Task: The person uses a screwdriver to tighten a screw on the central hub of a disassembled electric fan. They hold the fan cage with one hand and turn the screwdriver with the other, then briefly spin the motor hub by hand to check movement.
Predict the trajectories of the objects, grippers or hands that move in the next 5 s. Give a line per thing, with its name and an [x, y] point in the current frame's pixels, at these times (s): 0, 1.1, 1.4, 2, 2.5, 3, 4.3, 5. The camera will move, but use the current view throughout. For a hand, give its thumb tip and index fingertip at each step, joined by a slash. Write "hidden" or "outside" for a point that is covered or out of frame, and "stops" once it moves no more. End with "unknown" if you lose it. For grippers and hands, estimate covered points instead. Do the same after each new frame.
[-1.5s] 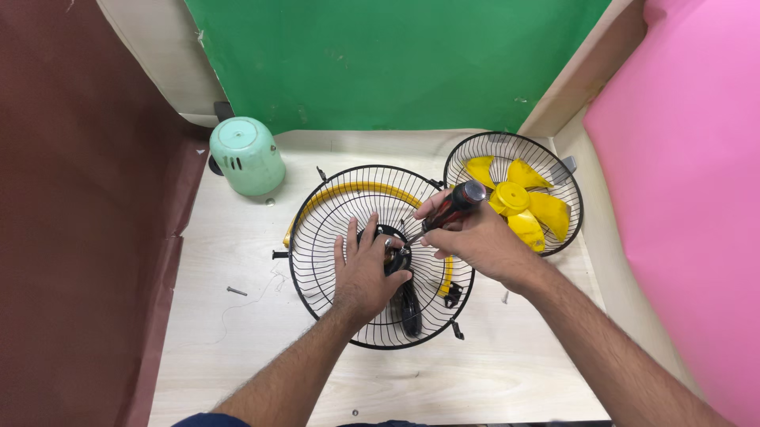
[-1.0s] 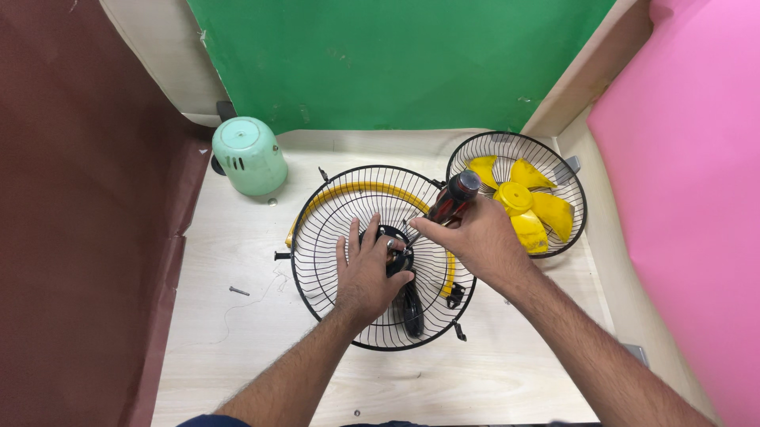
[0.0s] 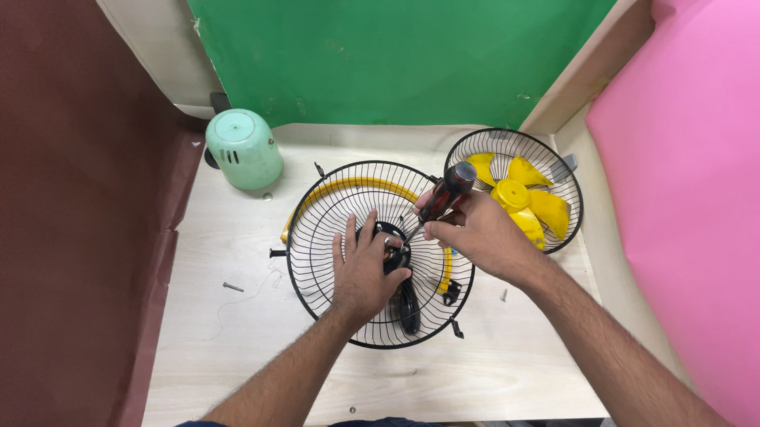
red and black screwdriver: [442, 199] [442, 195] [439, 200] [447, 209] [451, 207] [456, 211] [446, 195] [434, 201]
left hand: [408, 275]/[396, 246] [406, 278]/[388, 223] [406, 278]/[385, 222] [405, 280]/[380, 219] [405, 281]/[361, 204] [396, 286]/[353, 215] [390, 285]/[385, 225] [391, 283]/[385, 227]
right hand: [426, 228]/[425, 209] [422, 229]/[420, 204] [420, 228]/[443, 223] [427, 233]/[431, 214] [427, 232]/[448, 225] [438, 239]/[434, 220] [419, 223]/[419, 209] [410, 225]/[432, 218]

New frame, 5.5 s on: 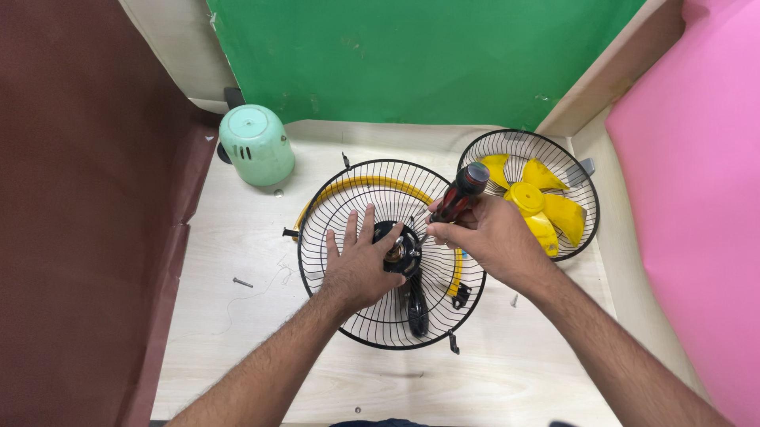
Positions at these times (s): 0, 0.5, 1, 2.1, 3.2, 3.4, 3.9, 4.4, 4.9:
red and black screwdriver: [452, 202] [454, 209] [450, 201] [441, 200] [457, 212] [457, 208] [473, 209] [463, 213] [462, 216]
right hand: [431, 229]/[437, 216] [427, 233]/[424, 218] [423, 225]/[438, 213] [427, 226]/[427, 206] [437, 239]/[434, 219] [436, 235]/[434, 220] [443, 228]/[457, 219] [438, 239]/[436, 223] [437, 239]/[434, 224]

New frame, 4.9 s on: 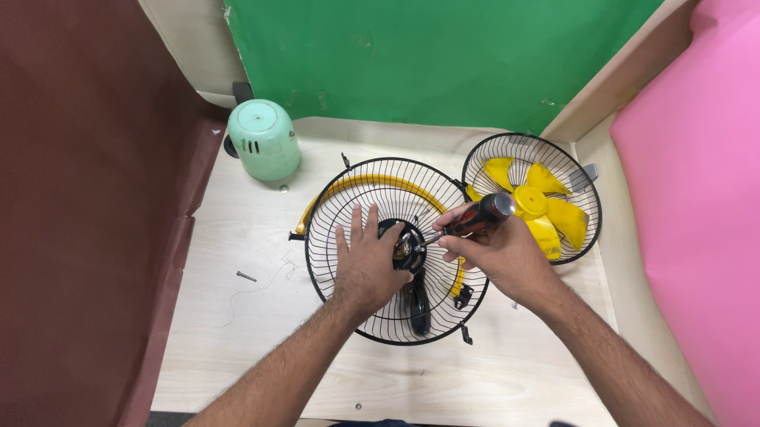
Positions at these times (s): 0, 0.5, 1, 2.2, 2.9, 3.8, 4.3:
red and black screwdriver: [468, 221] [470, 225] [467, 220] [453, 213] [458, 212] [462, 216] [467, 213]
left hand: [406, 279]/[396, 227] [422, 254]/[413, 249] [419, 261]/[412, 252] [424, 273]/[408, 250] stops
right hand: [443, 243]/[440, 228] [441, 247]/[441, 231] [442, 242]/[446, 228] [421, 232]/[430, 216] [432, 237]/[445, 234] [441, 242]/[437, 226] [435, 237]/[456, 228]

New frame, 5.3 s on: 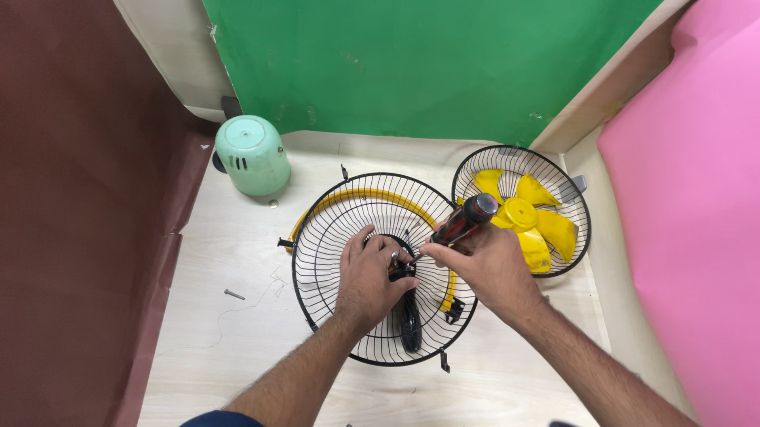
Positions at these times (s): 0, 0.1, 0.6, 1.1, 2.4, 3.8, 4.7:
red and black screwdriver: [454, 228] [453, 226] [454, 222] [431, 228] [452, 241] [459, 232] [455, 231]
right hand: [427, 253]/[444, 242] [426, 249]/[439, 236] [435, 248]/[433, 233] [416, 251]/[435, 237] [434, 261]/[436, 241] [447, 253]/[446, 233] [443, 254]/[442, 236]

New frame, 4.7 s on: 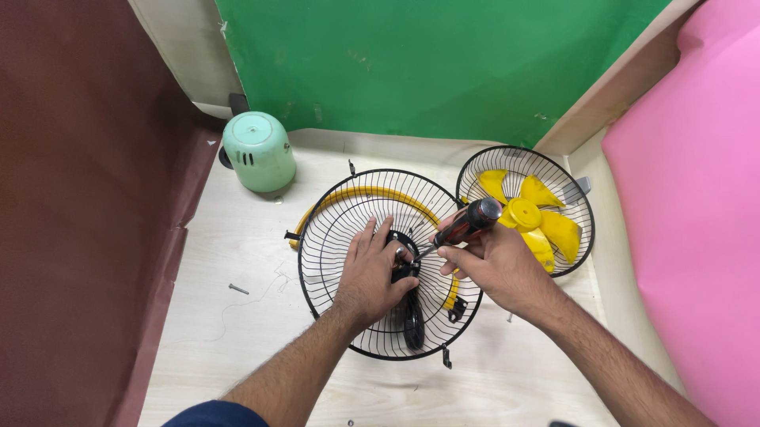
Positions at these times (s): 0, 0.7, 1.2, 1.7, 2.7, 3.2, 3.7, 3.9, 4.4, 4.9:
right hand: [445, 251]/[444, 234] [444, 252]/[445, 234] [438, 250]/[439, 236] [441, 265]/[434, 246] [445, 260]/[440, 239] [433, 253]/[441, 237] [436, 246]/[429, 229] [441, 249]/[439, 232] [423, 246]/[442, 236] [442, 254]/[444, 235]

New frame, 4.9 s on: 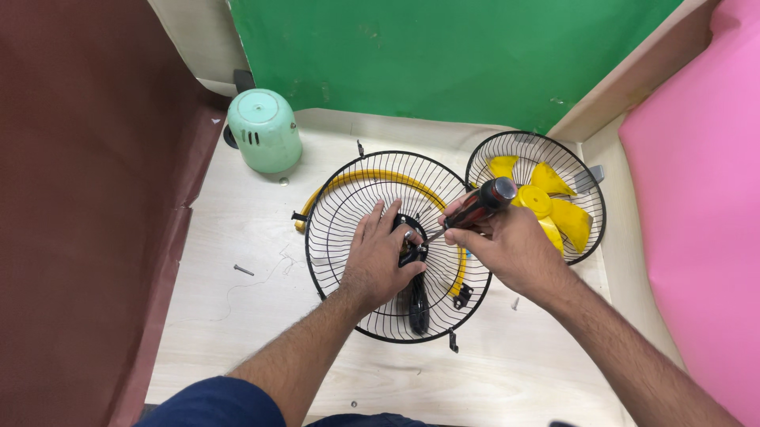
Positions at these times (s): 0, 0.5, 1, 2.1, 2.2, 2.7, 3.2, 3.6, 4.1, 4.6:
red and black screwdriver: [468, 211] [467, 212] [460, 208] [466, 210] [468, 211] [468, 209] [468, 213] [464, 219] [466, 217] [471, 236]
right hand: [450, 238]/[453, 218] [443, 238]/[465, 236] [443, 233]/[441, 217] [447, 238]/[444, 218] [448, 236]/[441, 220] [442, 231]/[451, 216] [442, 234]/[442, 217] [443, 242]/[440, 226] [441, 239]/[447, 223] [444, 254]/[439, 238]

